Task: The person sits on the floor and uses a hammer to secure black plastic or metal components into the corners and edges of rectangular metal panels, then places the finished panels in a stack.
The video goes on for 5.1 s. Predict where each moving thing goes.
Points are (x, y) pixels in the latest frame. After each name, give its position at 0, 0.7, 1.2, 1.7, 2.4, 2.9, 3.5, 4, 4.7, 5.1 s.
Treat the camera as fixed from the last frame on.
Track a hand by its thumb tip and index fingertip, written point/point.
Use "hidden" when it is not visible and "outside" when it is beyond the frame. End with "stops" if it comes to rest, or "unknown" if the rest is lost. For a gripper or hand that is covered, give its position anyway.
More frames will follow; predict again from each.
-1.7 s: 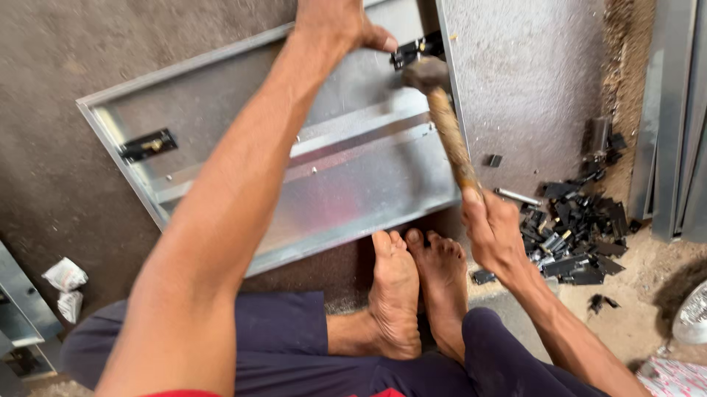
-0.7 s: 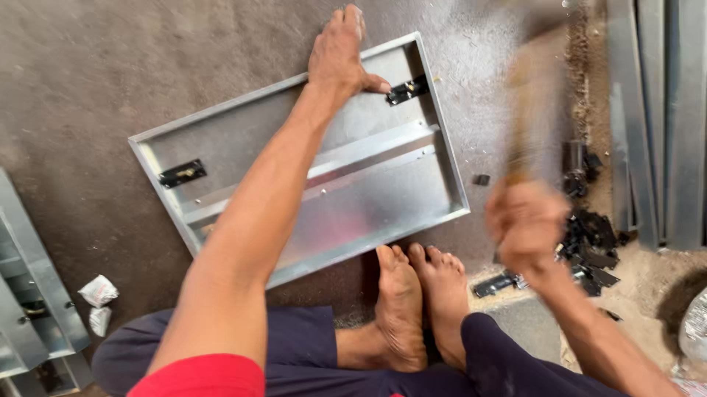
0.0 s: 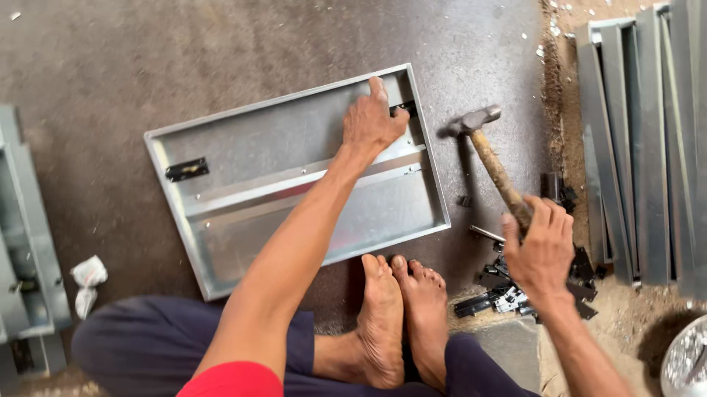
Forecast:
wooden-handled hammer: (494, 168) (452, 162) stops
rectangular metal panel: (298, 182) (316, 212) hidden hidden hidden hidden hidden hidden hidden hidden
rectangular metal panel: hidden outside outside outside outside outside (232, 162) stops
black latch with brass pin: hidden hidden hidden hidden hidden hidden hidden (532, 274) (317, 184) (341, 170)
left hand: (403, 112)/(376, 92) (310, 261)/(313, 261) unknown
right hand: (503, 217)/(522, 211) (424, 321)/(419, 302) outside (121, 247)/(108, 231) (409, 224)/(423, 202) (433, 223)/(439, 207) (532, 268)/(553, 250) (524, 270)/(531, 263) (524, 118)/(527, 122) (410, 173)/(424, 157)

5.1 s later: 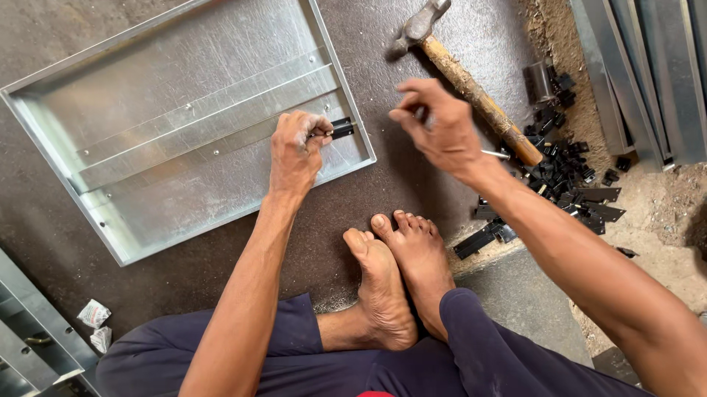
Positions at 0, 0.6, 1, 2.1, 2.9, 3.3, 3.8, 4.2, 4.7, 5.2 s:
wooden-handled hammer: (470, 88) (470, 88) (470, 88) (442, 105) (409, 129) (400, 142) (394, 76) (395, 76) (550, 96) (471, 153)
rectangular metal panel: (193, 127) (193, 127) (171, 123) (201, 134) (201, 134) (201, 134) (202, 141) (208, 137) (214, 128) (214, 128)
black latch with brass pin: (337, 129) (338, 122) (327, 120) (352, 110) (349, 120) (352, 125) (350, 123) (350, 119) (355, 124) (355, 124)
thin steel punch: (495, 154) (495, 154) (495, 154) (495, 154) (495, 154) (495, 154) (495, 154) (495, 154) (430, 131) (354, 104)
left hand: (326, 134)/(329, 124) (335, 136)/(327, 118) (322, 133)/(314, 120) (348, 123)/(339, 116) (347, 129)/(338, 127) (352, 132)/(339, 132) (347, 131)/(337, 129) (348, 127)/(337, 125) (463, 153)/(467, 148) (357, 111)/(358, 94)
right hand: (399, 111)/(406, 90) (373, 104)/(372, 73) (346, 131)/(359, 120) (463, 166)/(468, 181) (428, 184)/(440, 203) (426, 189)/(439, 203) (370, 138)/(389, 129) (374, 131)/(390, 130) (536, 175)/(529, 192) (492, 218)/(485, 230)

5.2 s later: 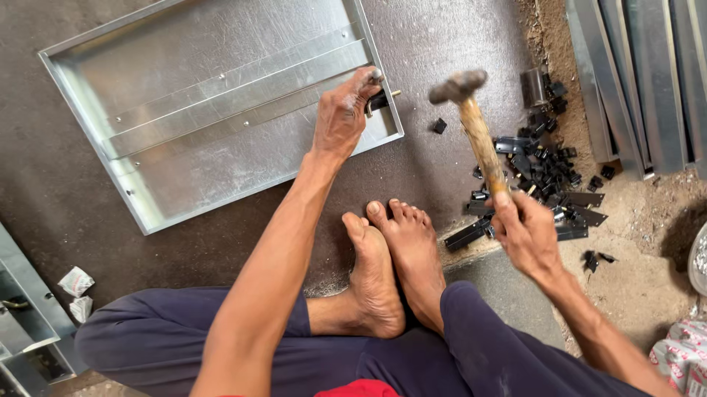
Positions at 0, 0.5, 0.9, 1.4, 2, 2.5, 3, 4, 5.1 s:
wooden-handled hammer: (478, 138) (440, 122) (486, 139) (519, 204) (464, 166) (564, 89) (458, 125) (496, 197) (496, 197)
rectangular metal panel: (226, 101) (226, 101) (226, 101) (226, 101) (226, 101) (226, 101) (226, 101) (232, 77) (241, 95)
thin steel punch: (373, 79) (369, 91) (357, 69) (515, 182) stops
thick dark metal cylinder: (532, 88) (532, 88) (532, 88) (468, 79) (380, 67) (383, 73) (381, 86) (454, 194) (454, 194)
left hand: (376, 87)/(379, 68) (369, 90)/(375, 73) (371, 73)/(377, 69) (535, 81)/(549, 79) (379, 72)/(386, 53) (375, 83)/(383, 62) (374, 89)/(379, 69) (388, 141)/(362, 85) (366, 136)/(351, 114)
right hand: (500, 197)/(491, 209) (484, 185)/(488, 206) (511, 199)/(506, 213) (529, 256)/(519, 277) (484, 218)/(481, 241) (508, 185)/(504, 184) (462, 178)/(465, 193) (529, 91)/(535, 89) (440, 190)/(441, 180)

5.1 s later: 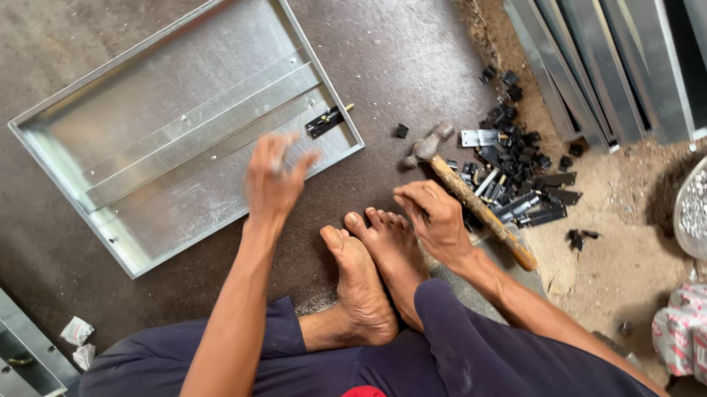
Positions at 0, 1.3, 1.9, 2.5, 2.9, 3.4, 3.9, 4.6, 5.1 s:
wooden-handled hammer: (473, 203) (431, 147) (403, 149) (391, 150) (391, 143) (404, 141) (494, 97) (448, 118) (417, 97)
rectangular metal panel: (190, 138) (207, 139) (202, 143) (198, 140) (204, 141) (213, 137) (214, 142) (197, 137) (188, 101)
black latch with brass pin: (325, 122) (325, 122) (325, 122) (325, 122) (325, 122) (325, 122) (325, 122) (325, 122) (320, 54)
left hand: (320, 159)/(302, 140) (318, 165)/(311, 156) (321, 164)/(313, 157) (319, 147)/(312, 146) (321, 97)/(305, 94) (328, 101)/(304, 95) (330, 105)/(308, 105) (332, 106)/(309, 100) (286, 174)/(263, 156)
right hand: (399, 200)/(398, 190) (450, 207)/(454, 199) (420, 197)/(428, 219) (410, 195)/(421, 216) (418, 194)/(425, 217) (428, 197)/(425, 218) (446, 195)/(450, 206) (466, 161)/(485, 146) (357, 170)/(364, 155)

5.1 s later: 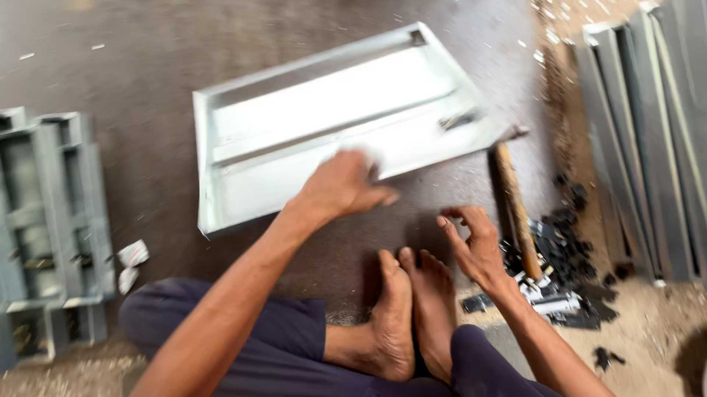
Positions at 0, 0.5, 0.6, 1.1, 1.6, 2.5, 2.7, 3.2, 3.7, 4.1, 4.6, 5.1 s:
rectangular metal panel: (337, 124) (210, 153) (237, 165) (275, 128) (282, 146) (278, 149) (279, 149) (268, 149) (266, 155) stops
black latch with brass pin: (460, 119) (57, 96) (216, 161) stops
black latch with brass pin: hidden hidden hidden hidden hidden hidden hidden hidden hidden hidden (346, 166) (352, 227)
left hand: (392, 202)/(371, 182) (338, 259)/(327, 246) (362, 276)/(362, 272) (363, 193)/(343, 186) (367, 209)/(347, 203) (364, 208)/(344, 206) (364, 212)/(344, 208) (361, 211)/(342, 208) (360, 212)/(345, 201) (482, 243)/(472, 212) (334, 188)/(333, 161) (342, 244)/(342, 235)
right hand: (441, 217)/(447, 206) (351, 211)/(360, 181) (364, 234)/(374, 205) (533, 220)/(546, 200) (563, 168)/(565, 159) (544, 206)/(560, 217) (552, 203)/(565, 200) (547, 152)/(548, 153) (536, 223)/(541, 220) (531, 224)/(539, 223) (554, 175)/(557, 165) (552, 186)/(558, 190)

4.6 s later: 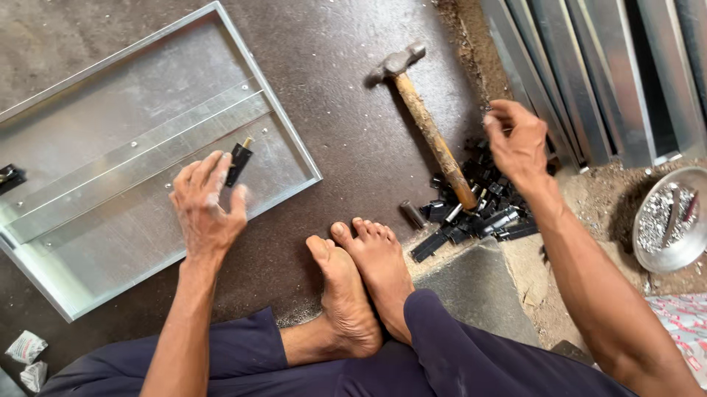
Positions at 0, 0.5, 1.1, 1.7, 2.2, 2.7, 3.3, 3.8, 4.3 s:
wooden-handled hammer: (429, 129) (429, 129) (429, 129) (429, 129) (429, 129) (431, 110) (333, 96) (405, 83) (475, 90)
rectangular metal panel: (138, 165) (138, 165) (138, 165) (138, 165) (195, 173) (188, 174) stops
black latch with brass pin: (237, 163) (270, 228) (266, 100) (273, 84) (275, 80) (285, 87) (284, 90) (266, 82) (266, 82)
left hand: (239, 186)/(226, 156) (271, 242)/(266, 234) (260, 110)/(262, 102) (280, 103)/(269, 91) (283, 100)/(270, 87) (286, 102)/(274, 93) (288, 103)/(280, 102) (280, 94)/(266, 84) (462, 198)/(463, 199)
right hand: (486, 115)/(489, 102) (488, 124)/(496, 127) (352, 84)/(352, 77) (295, 100)/(311, 93) (300, 102)/(316, 96) (446, 149)/(459, 140) (366, 143)/(382, 164) (427, 134)/(439, 159) (492, 146)/(485, 171)

